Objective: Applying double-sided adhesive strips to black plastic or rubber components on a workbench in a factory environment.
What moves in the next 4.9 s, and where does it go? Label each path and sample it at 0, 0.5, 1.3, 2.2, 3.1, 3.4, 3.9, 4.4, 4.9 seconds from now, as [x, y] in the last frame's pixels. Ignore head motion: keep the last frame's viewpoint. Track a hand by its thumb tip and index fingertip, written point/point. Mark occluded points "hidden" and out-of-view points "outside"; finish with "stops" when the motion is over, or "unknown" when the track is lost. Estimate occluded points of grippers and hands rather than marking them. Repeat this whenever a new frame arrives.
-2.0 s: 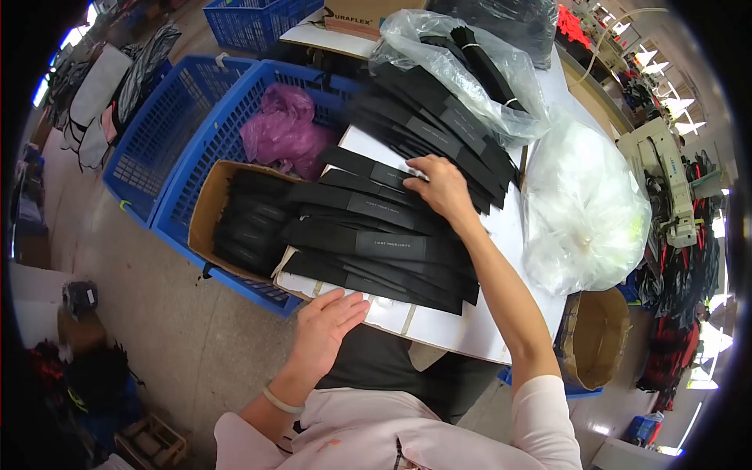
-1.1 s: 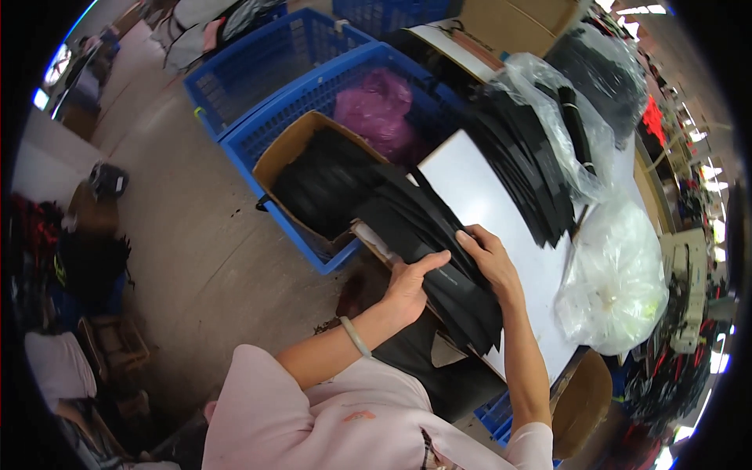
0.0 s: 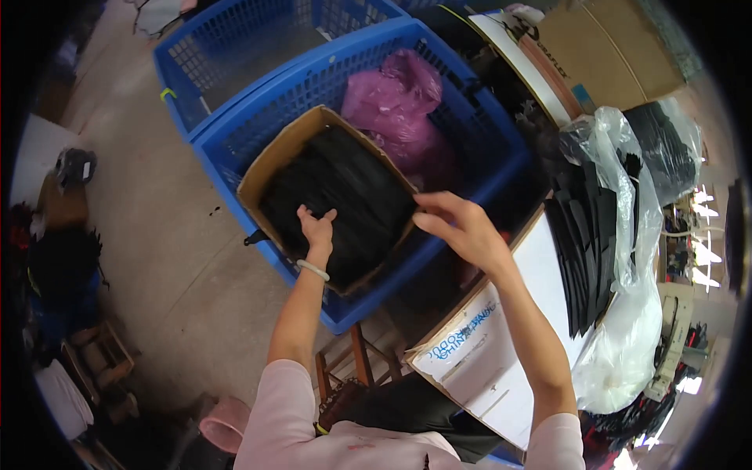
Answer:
stack of black straps: [582, 247] [588, 242] [554, 265] [537, 266] [545, 272] [551, 276] [563, 284] [572, 283] [576, 289]
black strap with label: hidden hidden hidden hidden hidden hidden hidden [545, 320] [581, 366]
left hand: [343, 208]/[315, 201] [322, 220]/[301, 213] [543, 292]/[528, 293] [594, 205]/[593, 190] [567, 155]/[559, 147] [570, 172]/[560, 164] [544, 198]/[528, 178] [511, 370]/[550, 349] [591, 352]/[593, 345]
right hand: [422, 220]/[426, 203] [581, 316]/[600, 307] [568, 273]/[584, 264] [595, 259]/[593, 253] [595, 323]/[594, 312] [596, 323]/[597, 313] [573, 346]/[581, 339] [569, 291]/[582, 282] [578, 372]/[574, 373]

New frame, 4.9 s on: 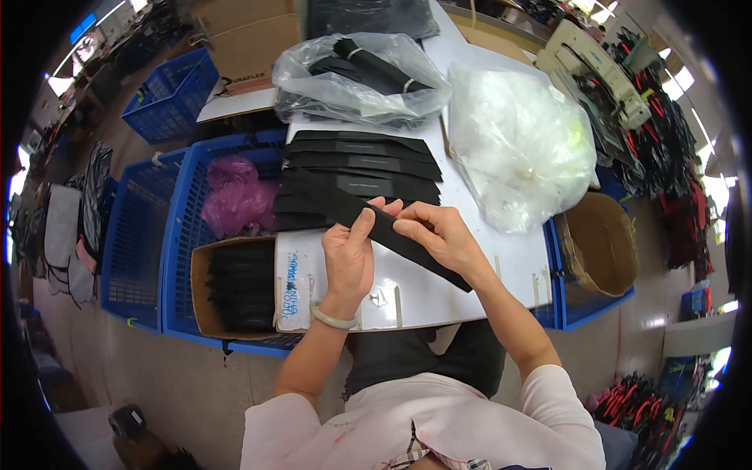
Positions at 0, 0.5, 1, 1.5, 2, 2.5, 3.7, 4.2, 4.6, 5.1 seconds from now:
black strap with label: [378, 227] [441, 271] [462, 244] [477, 230] [464, 242] [463, 229] [470, 246] [477, 273] [453, 265] [457, 272]
small translucent white strip: hidden hidden hidden hidden hidden hidden [507, 235] [492, 262] [498, 289] [490, 303]
left hand: [367, 212]/[377, 202] [429, 241]/[440, 248] [452, 216]/[462, 222] [465, 196]/[481, 214] [461, 204]/[467, 229] [451, 198]/[466, 218] [491, 244]/[489, 226] [500, 267]/[493, 258] [438, 215]/[451, 242] [436, 224]/[450, 249]
right hand: [397, 229]/[406, 231] [456, 287]/[458, 284] [477, 272]/[487, 267] [479, 271]/[496, 252] [471, 262]/[470, 251] [474, 259]/[485, 242] [522, 235]/[521, 234] [496, 277]/[502, 271] [503, 296]/[507, 290] [482, 302]/[498, 301]

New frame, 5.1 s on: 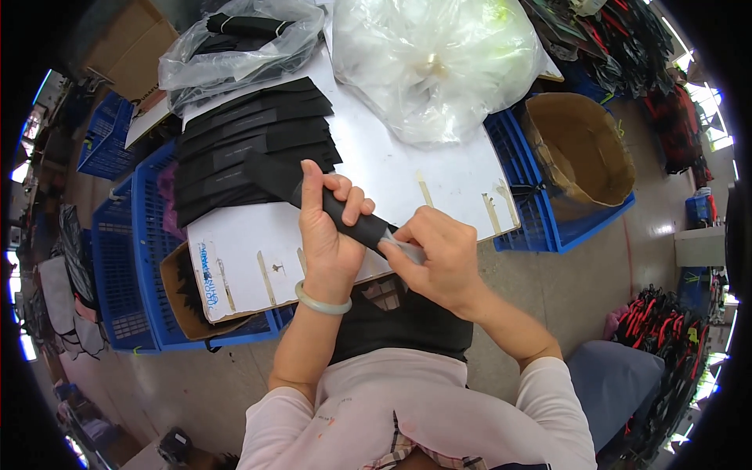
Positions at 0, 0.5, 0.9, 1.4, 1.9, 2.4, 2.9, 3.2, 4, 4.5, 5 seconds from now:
black strap with label: [341, 215] [337, 215] [325, 212] [331, 211] [321, 208] [347, 221] [390, 231] [402, 231] [402, 237] [398, 237] [403, 240]
small translucent white strip: [402, 247] [375, 242] [369, 238] [365, 236] hidden hidden hidden hidden hidden hidden hidden
left hand: [295, 165]/[325, 189] [284, 168]/[312, 188] [273, 169]/[306, 192] [291, 169]/[314, 193] [281, 172]/[305, 194] [301, 204]/[350, 215] [409, 283]/[408, 258] [408, 277]/[419, 237] [418, 265]/[431, 234] [415, 264]/[426, 235] [431, 263]/[437, 233]
right hand: [392, 247]/[412, 242] [387, 244]/[394, 236] [383, 255]/[393, 245] [364, 247]/[369, 235] [357, 270]/[354, 239] [395, 255]/[398, 240] [430, 231]/[432, 223] [447, 249]/[446, 229] [451, 249]/[449, 233] [452, 242]/[451, 229] [344, 263]/[343, 252]

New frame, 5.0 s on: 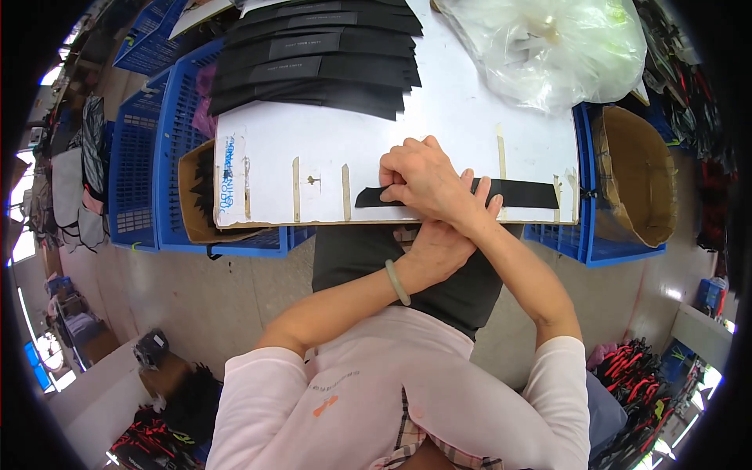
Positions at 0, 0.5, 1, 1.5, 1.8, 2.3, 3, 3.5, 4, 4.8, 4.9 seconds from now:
black strap with label: [458, 193] [451, 194] [458, 190] [314, 161] [284, 150] stops
black strap with label: hidden hidden hidden hidden hidden [407, 81] [414, 113] [433, 113] [424, 115] [411, 134] [428, 125]
plastic bag of white pieces: [546, 45] [546, 45] [546, 45] [546, 45] [546, 45] [546, 45] [546, 45] [546, 45] [546, 45] [551, 3] [551, 0]
left hand: [481, 226]/[498, 198] [482, 231]/[499, 199] [472, 229]/[491, 199] [316, 185]/[334, 165] [294, 165]/[303, 143] [308, 67]/[314, 69] [425, 87]/[447, 104] [433, 66]/[454, 94] [405, 48]/[416, 97] [424, 89]/[428, 114] [450, 88]/[453, 102]
right hand: [389, 196]/[393, 184] [373, 194]/[388, 187] [364, 188]/[373, 176] [424, 102]/[424, 90] [327, 75]/[326, 64] [447, 116]/[441, 116] [448, 173]/[455, 169] [452, 171]/[473, 152] [528, 80]/[527, 71] [531, 38]/[535, 31] [590, 18]/[604, 13]

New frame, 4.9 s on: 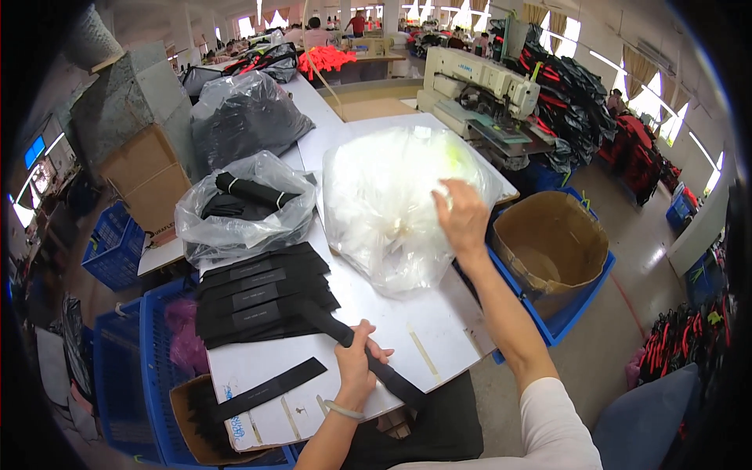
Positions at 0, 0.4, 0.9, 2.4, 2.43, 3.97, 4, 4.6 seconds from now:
black strap with label: [362, 350] [408, 265] [393, 291] [388, 318] [388, 318] [366, 361] [363, 359] [361, 365]
small translucent white strip: hidden hidden hidden [392, 283] [391, 283] [410, 341] [414, 348] [408, 383]
plastic bag of white pieces: [405, 206] [413, 195] [418, 179] [408, 206] stops
left hand: [366, 320]/[373, 326] [400, 228]/[399, 232] [381, 249]/[391, 247] [377, 283]/[378, 287] [375, 282]/[376, 287] [351, 318]/[361, 337] [332, 312]/[350, 333] [327, 327]/[354, 346]
right hand: [436, 198]/[443, 183] [460, 154]/[464, 150] [444, 136]/[446, 129] [400, 285]/[407, 288] [397, 288]/[402, 291] [407, 358]/[405, 342] [416, 363]/[412, 349] [395, 384]/[407, 376]

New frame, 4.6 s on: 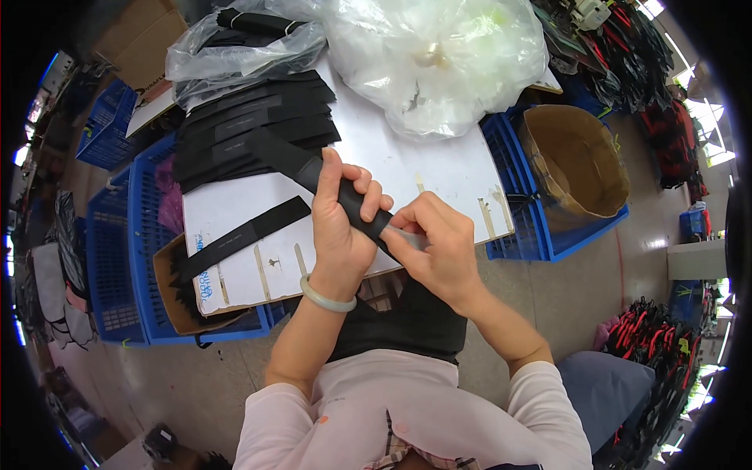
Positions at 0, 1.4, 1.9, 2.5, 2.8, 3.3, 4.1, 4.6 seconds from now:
black strap with label: [350, 203] [333, 197] [327, 193] [377, 232] [378, 201] [401, 234] [399, 238] [399, 239]
small translucent white strip: [404, 237] [363, 217] hidden hidden hidden hidden hidden hidden
left hand: [313, 148]/[345, 177] [290, 150]/[321, 172] [292, 153]/[325, 178] [393, 223]/[408, 233] [379, 245]/[372, 243] [397, 277]/[405, 239] [414, 269]/[425, 235] [413, 268]/[422, 235]
right hand: [388, 235]/[405, 227] [368, 251]/[371, 220] [363, 257]/[363, 222] [414, 251]/[421, 232] [431, 220]/[434, 212] [446, 251]/[445, 233] stops

